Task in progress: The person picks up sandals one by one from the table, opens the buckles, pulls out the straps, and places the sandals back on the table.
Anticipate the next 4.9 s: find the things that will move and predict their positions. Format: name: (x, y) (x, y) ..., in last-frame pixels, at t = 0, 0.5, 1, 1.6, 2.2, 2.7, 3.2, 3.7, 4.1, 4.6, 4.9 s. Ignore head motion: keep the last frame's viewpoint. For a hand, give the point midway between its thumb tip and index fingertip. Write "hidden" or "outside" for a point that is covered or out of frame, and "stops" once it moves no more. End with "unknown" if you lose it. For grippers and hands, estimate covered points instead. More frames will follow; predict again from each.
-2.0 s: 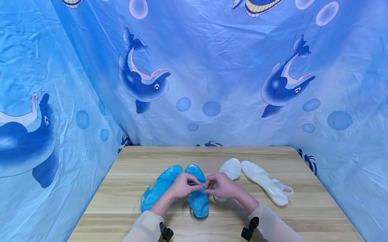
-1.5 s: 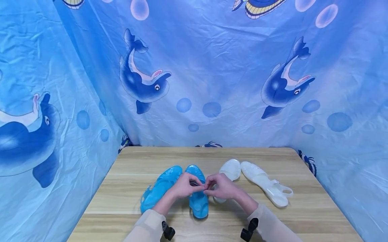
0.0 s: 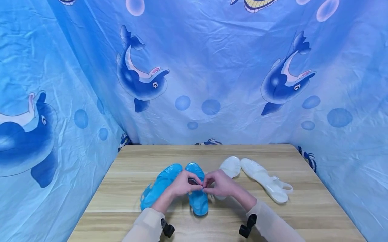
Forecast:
left hand: (200, 188) (199, 188) (198, 189) (197, 190) (198, 191) (199, 193) (196, 195) (196, 193) (199, 194) (195, 192) (193, 186)

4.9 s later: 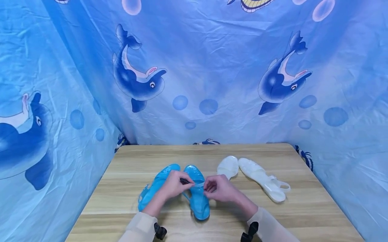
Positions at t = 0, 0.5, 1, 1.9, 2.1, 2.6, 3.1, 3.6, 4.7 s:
left hand: (191, 186) (188, 178) (186, 179) (207, 170) (212, 171) (215, 180) stops
right hand: (200, 194) (197, 191) (190, 202) (219, 176) (225, 176) (219, 179) stops

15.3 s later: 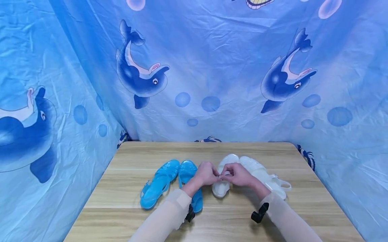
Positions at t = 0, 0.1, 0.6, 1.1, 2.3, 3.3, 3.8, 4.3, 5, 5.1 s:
left hand: (218, 180) (218, 180) (218, 179) (218, 180) (217, 180) (217, 167) (221, 177) stops
right hand: (218, 179) (219, 179) (217, 179) (219, 178) (217, 178) (215, 170) (221, 180) stops

